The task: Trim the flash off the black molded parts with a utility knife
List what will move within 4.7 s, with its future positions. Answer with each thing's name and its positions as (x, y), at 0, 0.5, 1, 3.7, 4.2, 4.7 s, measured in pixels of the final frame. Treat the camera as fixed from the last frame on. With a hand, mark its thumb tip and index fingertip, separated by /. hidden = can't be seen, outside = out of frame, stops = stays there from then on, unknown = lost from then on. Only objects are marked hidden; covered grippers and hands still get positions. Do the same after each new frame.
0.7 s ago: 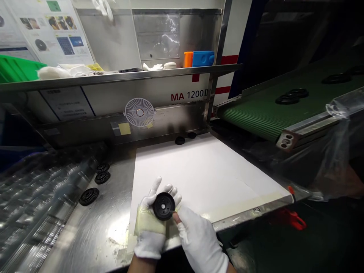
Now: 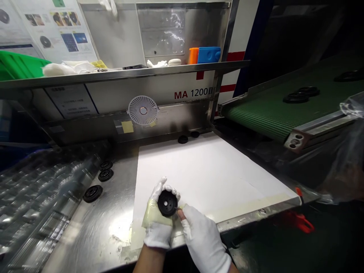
black round molded part: (167, 203) (170, 204) (168, 203) (187, 205) (190, 215) (185, 215)
left hand: (164, 186)/(163, 179) (165, 185)/(165, 179) (166, 188)/(162, 182) (175, 188)/(180, 184) (177, 190)/(184, 189) (173, 191)/(179, 190)
right hand: (183, 212)/(180, 217) (185, 212)/(182, 217) (187, 208)/(185, 224) unknown

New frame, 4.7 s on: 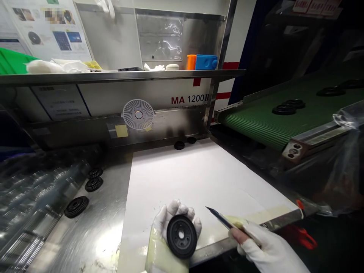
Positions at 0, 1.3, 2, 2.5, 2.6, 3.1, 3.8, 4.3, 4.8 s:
black round molded part: (181, 236) (181, 254) (182, 266) (181, 263) (181, 263) (182, 266) (183, 264) (182, 262) (178, 254)
white utility knife: hidden (260, 251) (242, 254) (244, 263) (244, 265) (241, 263) (238, 257) (235, 255) (239, 246)
left hand: (168, 206)/(175, 204) (173, 226)/(188, 221) (172, 228)/outside (166, 229)/outside (165, 228)/outside (169, 229)/outside (172, 230)/outside (172, 230)/outside (186, 246)/(181, 232)

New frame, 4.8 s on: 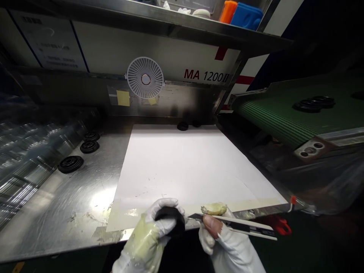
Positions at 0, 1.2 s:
black round molded part: (171, 221) (177, 236)
white utility knife: (236, 225) (225, 218)
left hand: (180, 216)/(175, 204) (187, 241)/(187, 225)
right hand: (199, 211)/(199, 220) (199, 216)/(203, 246)

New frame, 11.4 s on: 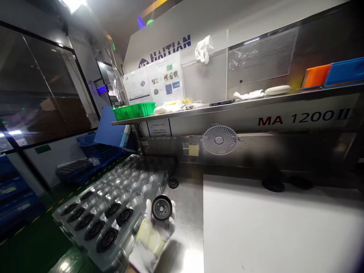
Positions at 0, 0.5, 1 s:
black round molded part: (162, 209) (166, 214) outside
left hand: (157, 201)/(167, 198) (157, 204)/(170, 201) (217, 255)/(244, 267)

